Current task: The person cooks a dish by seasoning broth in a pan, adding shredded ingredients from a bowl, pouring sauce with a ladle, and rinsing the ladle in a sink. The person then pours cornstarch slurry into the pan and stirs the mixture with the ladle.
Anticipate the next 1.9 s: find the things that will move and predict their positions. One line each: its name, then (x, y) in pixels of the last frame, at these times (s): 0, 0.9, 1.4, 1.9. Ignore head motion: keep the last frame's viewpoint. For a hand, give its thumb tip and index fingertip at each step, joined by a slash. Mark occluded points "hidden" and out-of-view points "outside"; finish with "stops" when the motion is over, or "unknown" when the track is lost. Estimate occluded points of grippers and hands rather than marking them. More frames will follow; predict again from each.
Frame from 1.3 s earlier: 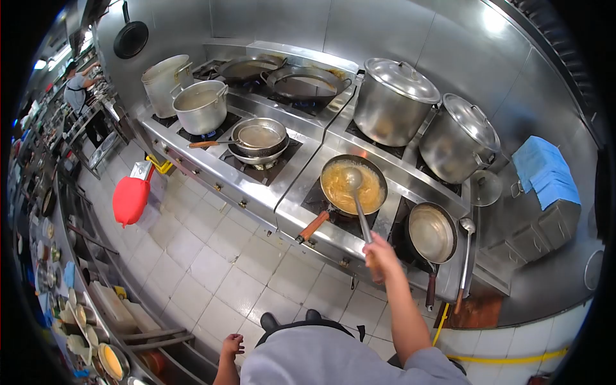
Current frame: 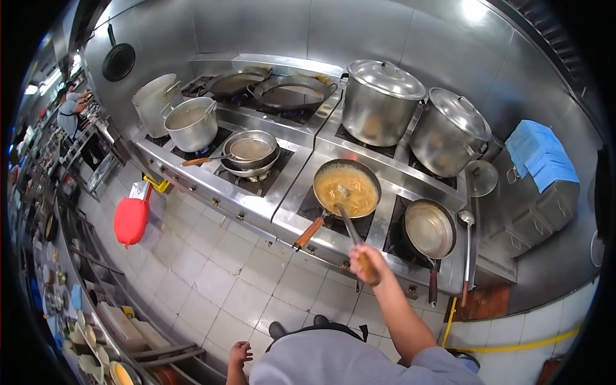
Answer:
long metal ladle with wooden handle: (352, 231) (368, 236) (377, 231) (397, 206)
right hand: (357, 245)/(354, 243) (371, 253)/(368, 245) (384, 266)/(381, 248) (397, 249)/(402, 222)

